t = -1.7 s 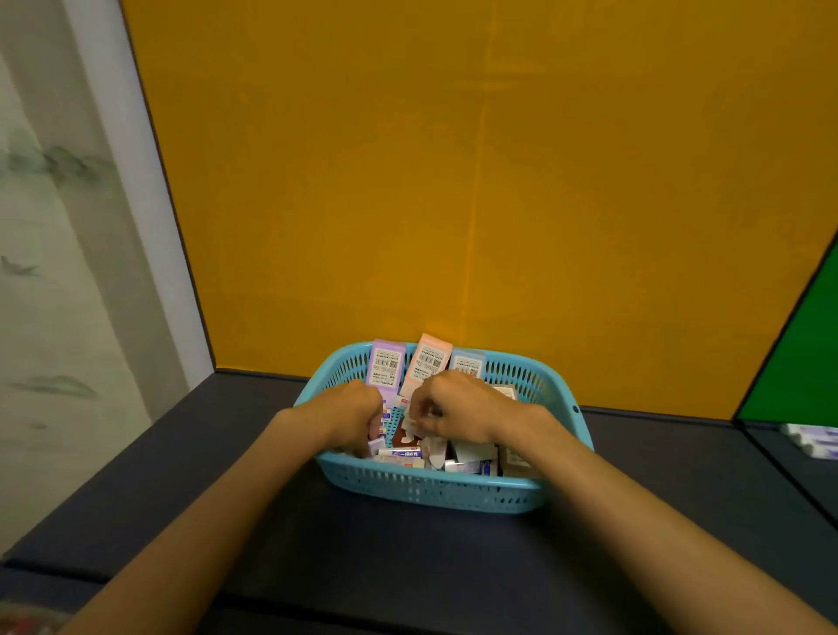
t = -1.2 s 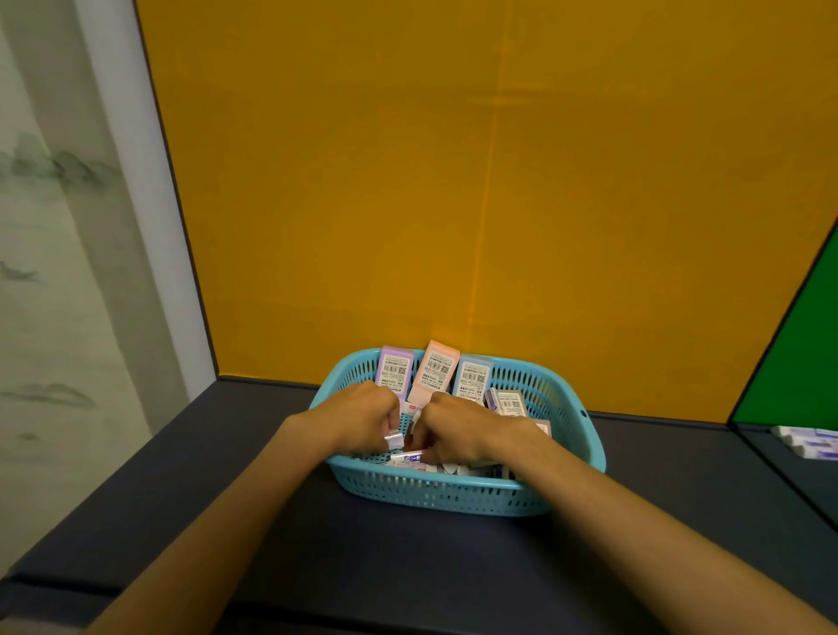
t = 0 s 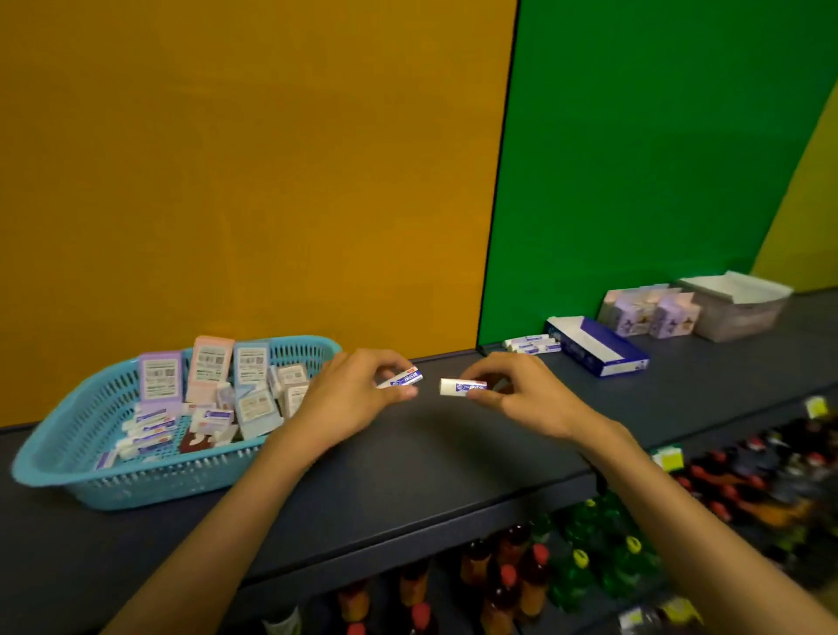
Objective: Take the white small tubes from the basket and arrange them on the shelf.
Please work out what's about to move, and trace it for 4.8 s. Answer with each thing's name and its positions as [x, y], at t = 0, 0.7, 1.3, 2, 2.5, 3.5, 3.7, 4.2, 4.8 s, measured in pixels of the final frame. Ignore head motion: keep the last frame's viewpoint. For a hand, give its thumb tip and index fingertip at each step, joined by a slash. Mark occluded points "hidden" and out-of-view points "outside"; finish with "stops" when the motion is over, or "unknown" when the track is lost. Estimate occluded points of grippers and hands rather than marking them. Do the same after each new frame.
small white tube with blue label: [401, 380] [567, 403] [534, 359] stops
small white tube with blue label: [462, 388] [632, 414] [560, 353] [539, 357] [544, 354] [554, 352] stops
left hand: [417, 387]/[417, 371] [593, 407]/[594, 397] [549, 360]/[545, 349] [538, 354]/[534, 342] [541, 347]/[530, 337] [394, 424]/[359, 405] [309, 476]/[271, 448] [126, 506]/[99, 471] [123, 418]/[121, 398]
right hand: [467, 392]/[460, 384] [661, 419]/[649, 411] [578, 344]/[573, 339] [561, 344]/[557, 345] [555, 334]/[544, 333] [441, 394]/[420, 378] [384, 427]/[364, 408] [277, 428]/[268, 417] [211, 382]/[204, 373]

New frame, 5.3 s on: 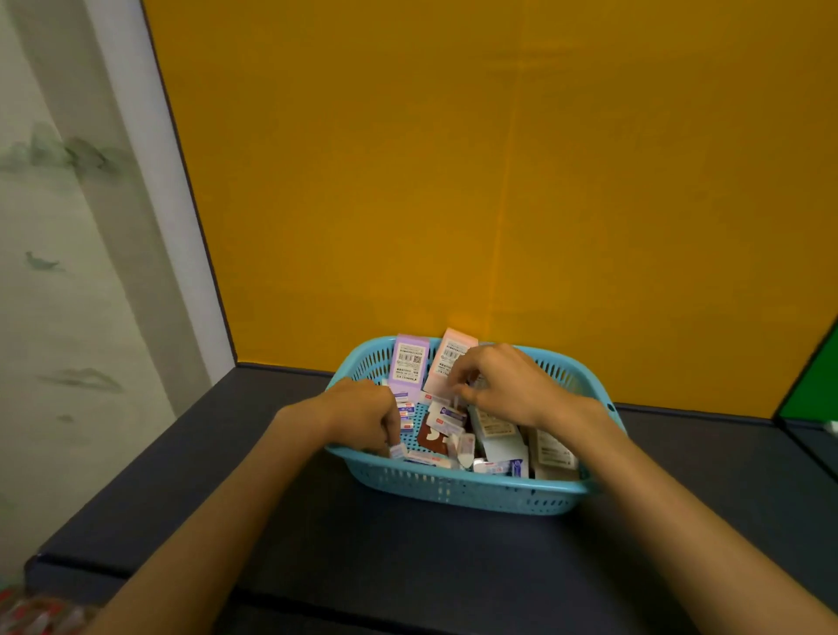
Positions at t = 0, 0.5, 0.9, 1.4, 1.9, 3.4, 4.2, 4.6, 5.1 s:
small white tube with blue label: [397, 450] [401, 386] [380, 368] [391, 362] [500, 394] outside outside outside outside
small white tube with blue label: hidden hidden hidden [429, 398] [573, 418] outside outside outside outside
left hand: [392, 454]/[397, 440] [409, 401]/[401, 383] [396, 385]/[389, 367] [406, 372]/[404, 359] [520, 403]/[525, 385] outside outside outside outside
right hand: [455, 387]/[449, 384] [428, 449]/[429, 444] [431, 460]/[430, 452] [433, 414]/[433, 394] [577, 434]/[568, 413] outside outside outside outside

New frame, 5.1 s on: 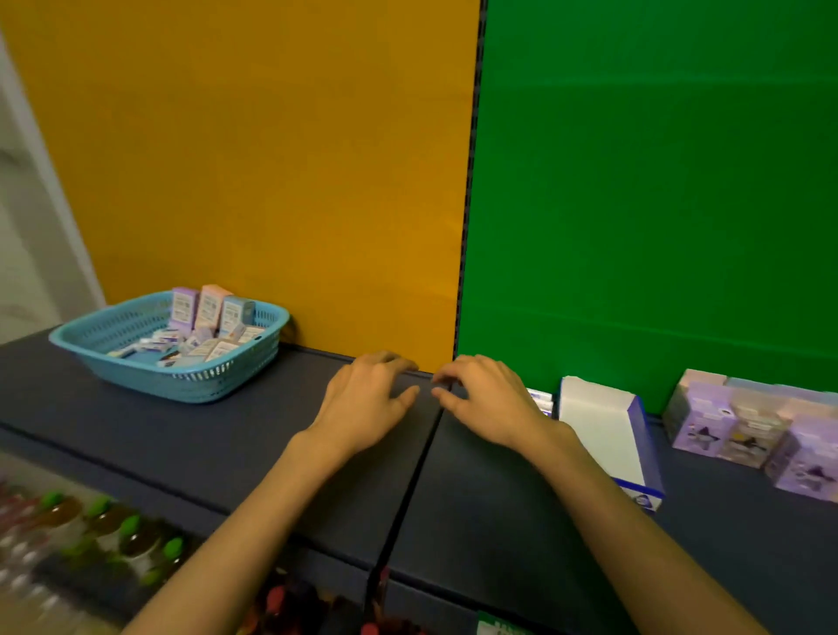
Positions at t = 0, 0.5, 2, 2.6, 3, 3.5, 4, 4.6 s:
small white tube with blue label: hidden hidden hidden hidden [117, 323] [74, 292] [77, 309] [161, 382]
small white tube with blue label: hidden hidden hidden hidden hidden [99, 306] [92, 321] [162, 406]
left hand: [420, 385]/[419, 361] [201, 387]/[201, 354] [104, 325]/[110, 327] [133, 355]/[151, 335] [147, 337]/[147, 330] [119, 307]/[127, 298] [116, 326]/[118, 313] [183, 402]/[193, 389]
right hand: [433, 385]/[431, 376] [252, 385]/[254, 365] [159, 317]/[170, 315] [183, 346]/[172, 340] [174, 363]/[165, 355] [150, 326]/[160, 320] [151, 339]/[149, 327] [213, 421]/[218, 406]

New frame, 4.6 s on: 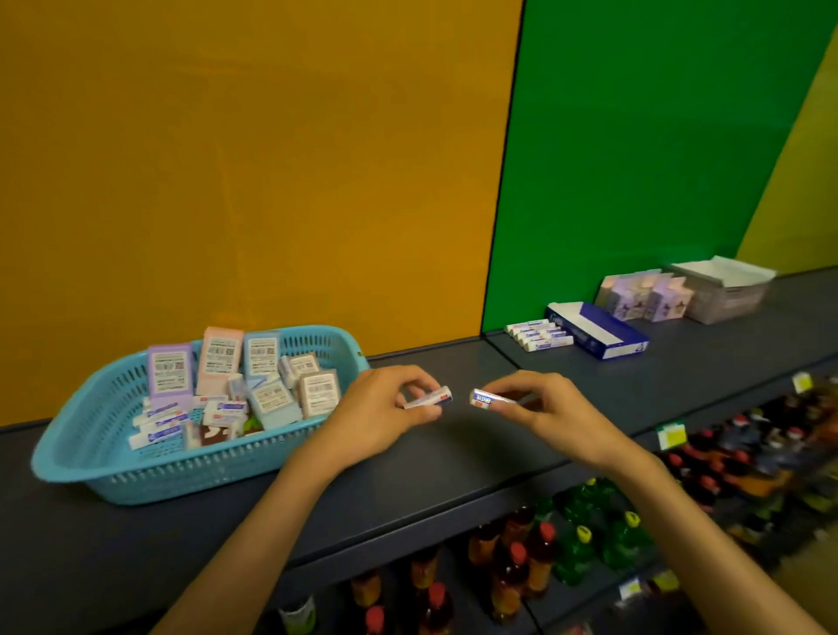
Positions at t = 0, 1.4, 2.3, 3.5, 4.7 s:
small white tube with blue label: [428, 398] [556, 351] [547, 349] stops
small white tube with blue label: [491, 399] [587, 345] [566, 344] stops
left hand: [440, 411]/[442, 395] [560, 359]/[555, 347] [551, 351]/[544, 340] [485, 381]/[447, 348] [160, 407]/[137, 369]
right hand: [492, 404]/[478, 395] [590, 350]/[583, 344] [565, 346]/[558, 337] [492, 362]/[471, 347] [272, 380]/[263, 368]

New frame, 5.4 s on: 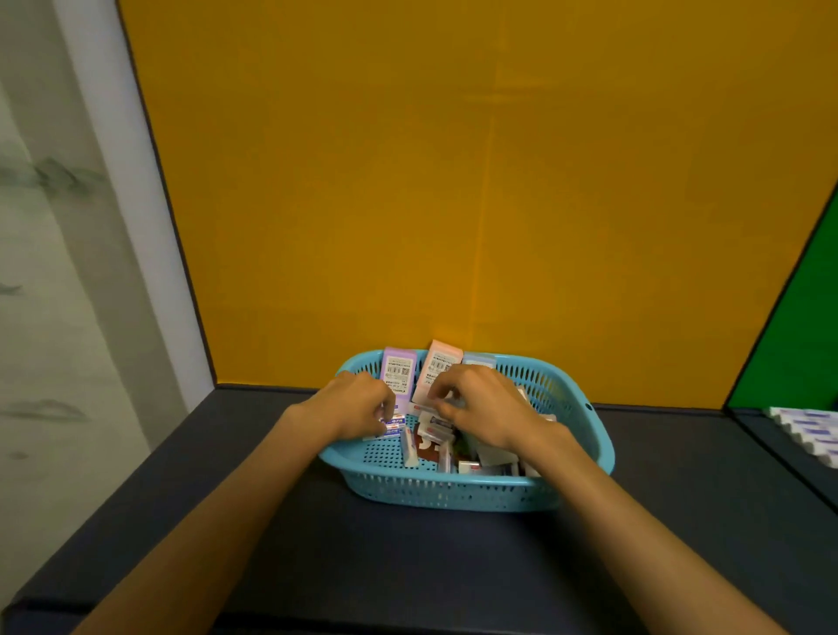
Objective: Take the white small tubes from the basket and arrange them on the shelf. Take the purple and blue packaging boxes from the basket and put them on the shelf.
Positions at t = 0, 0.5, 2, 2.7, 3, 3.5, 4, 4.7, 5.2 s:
small white tube with blue label: [393, 422] [392, 417] [653, 468] outside outside outside outside stops
small white tube with blue label: hidden hidden [752, 525] outside outside outside outside outside outside
left hand: [388, 426]/[389, 413] [388, 423]/[386, 413] [671, 480]/[679, 465] outside outside outside outside outside outside/[809, 465]
right hand: [433, 399]/[429, 394] [418, 423]/[423, 428] [766, 553]/[752, 523] outside outside outside outside outside outside

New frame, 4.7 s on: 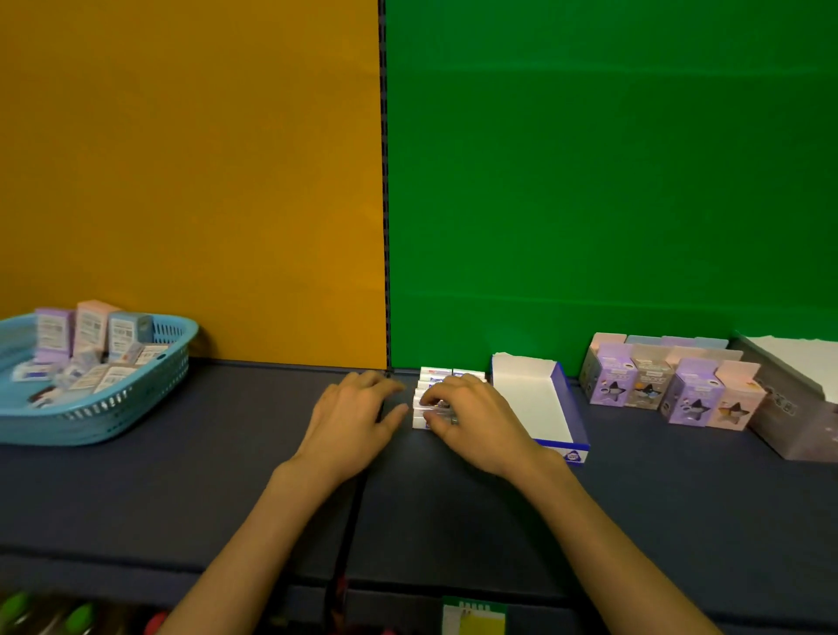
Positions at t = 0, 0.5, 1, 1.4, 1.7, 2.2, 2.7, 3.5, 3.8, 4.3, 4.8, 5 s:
purple packaging box: [52, 334] [52, 334] [52, 334] [52, 334] [52, 334] [52, 334] [56, 335] outside outside outside [2, 310] [15, 313]
light blue packaging box: [128, 336] [128, 336] [128, 336] [128, 336] [128, 336] [128, 336] [128, 336] [126, 336] [102, 337] [87, 341] [92, 314] [61, 322]
left hand: [405, 402]/[404, 381] [243, 449]/[240, 402] [0, 518]/[14, 458] outside outside outside/[9, 312] [50, 336]/[70, 312] outside outside outside outside/[20, 302] [0, 312]/[38, 301]
right hand: [425, 407]/[421, 396] [300, 431]/[294, 415] [108, 464]/[110, 445] [3, 451]/[19, 431] [17, 405]/[35, 389] [71, 355]/[85, 341] [114, 335]/[125, 324] [118, 339]/[136, 316] [86, 341]/[111, 321] [71, 325]/[92, 330] [67, 330]/[91, 315] [22, 330]/[70, 320]

